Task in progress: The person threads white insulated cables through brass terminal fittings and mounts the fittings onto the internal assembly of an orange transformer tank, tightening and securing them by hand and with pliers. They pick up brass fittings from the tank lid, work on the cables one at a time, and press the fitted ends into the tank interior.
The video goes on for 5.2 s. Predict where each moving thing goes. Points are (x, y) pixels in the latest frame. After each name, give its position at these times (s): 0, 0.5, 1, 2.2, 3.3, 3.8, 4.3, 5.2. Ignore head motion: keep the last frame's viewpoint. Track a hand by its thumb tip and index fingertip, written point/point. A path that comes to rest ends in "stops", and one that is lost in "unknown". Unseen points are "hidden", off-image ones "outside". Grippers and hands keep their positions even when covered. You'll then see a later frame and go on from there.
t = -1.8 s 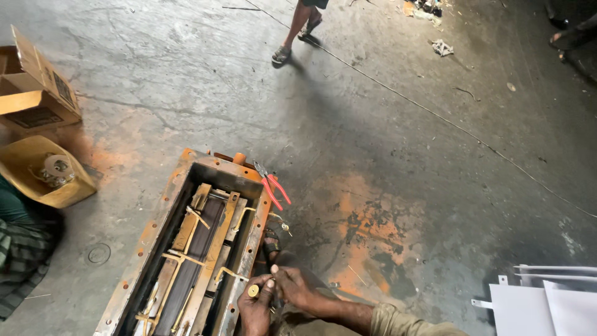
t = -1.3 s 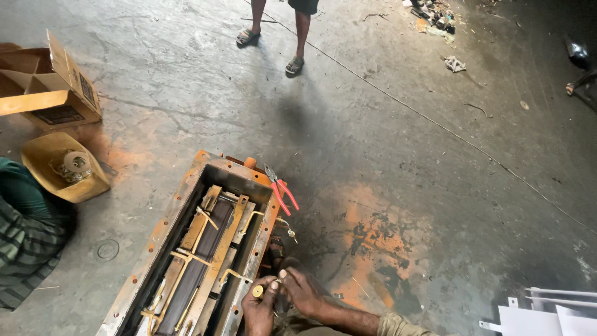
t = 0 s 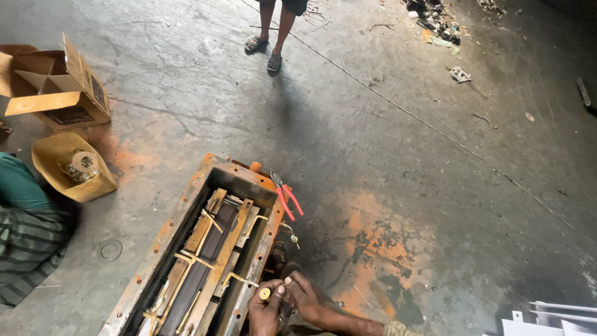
brass terminal fitting: (265, 294) (268, 294) (269, 294) (249, 303) (248, 302) (264, 301) (261, 303) (264, 318)
left hand: (282, 288)/(283, 284) (284, 288)/(285, 284) (284, 288)/(287, 285) (266, 295)/(267, 288) (262, 289)/(263, 287) (272, 305)/(267, 300) (272, 305)/(267, 293) (275, 322)/(274, 326)
right hand: (288, 275)/(286, 291) (290, 276)/(286, 289) (292, 274)/(287, 292) (273, 281)/(270, 296) (267, 290)/(260, 283) (274, 290)/(267, 285) (271, 295)/(263, 290) (264, 312)/(261, 312)

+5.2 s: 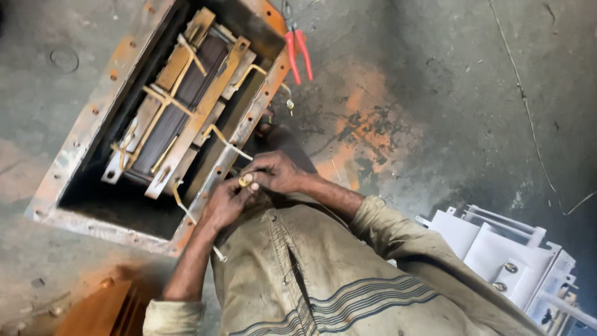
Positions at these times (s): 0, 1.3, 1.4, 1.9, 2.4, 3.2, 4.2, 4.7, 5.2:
red-handled pliers: (295, 39) (295, 39) (295, 39) (295, 39) (295, 39) (295, 39) (295, 39) (301, 85) (303, 185)
brass terminal fitting: (246, 180) (210, 184) (213, 183) (234, 177) (238, 178) (242, 172) (241, 181) (262, 180) (264, 186)
white insulated cable: (231, 147) (218, 145) (219, 146) (227, 143) (230, 146) (229, 143) (231, 151) (233, 143) (236, 143)
left hand: (257, 186)/(255, 188) (224, 182)/(221, 168) (223, 182)/(220, 167) (238, 190)/(239, 182) (244, 186)/(242, 184) (247, 182)/(247, 166) (239, 185)/(255, 189) (271, 187)/(266, 164) (270, 196)/(275, 175)
right hand: (248, 177)/(244, 175) (220, 186)/(218, 181) (223, 185)/(221, 181) (239, 175)/(238, 171) (241, 174)/(240, 168) (244, 169)/(241, 164) (281, 79)/(291, 39) (306, 114)/(303, 109) (322, 203)/(327, 193)

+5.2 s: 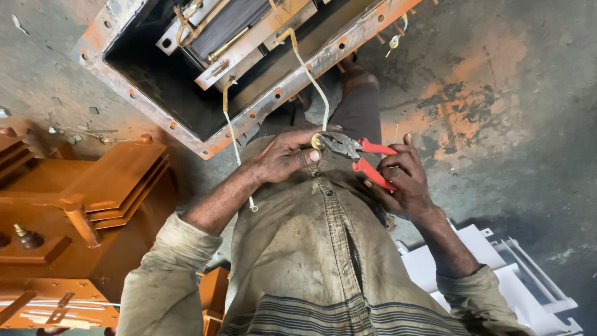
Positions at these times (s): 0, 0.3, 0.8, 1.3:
red-handled pliers: (360, 156) (355, 160) (349, 161) (342, 161)
brass terminal fitting: (318, 141) (311, 147) (306, 148) (298, 146)
left hand: (319, 158)/(336, 132) (317, 164)/(333, 139) (308, 166)/(327, 139) (307, 185)/(314, 149)
right hand: (370, 184)/(382, 178) (364, 181)/(376, 180) (361, 183)/(375, 179) (362, 175)/(371, 176)

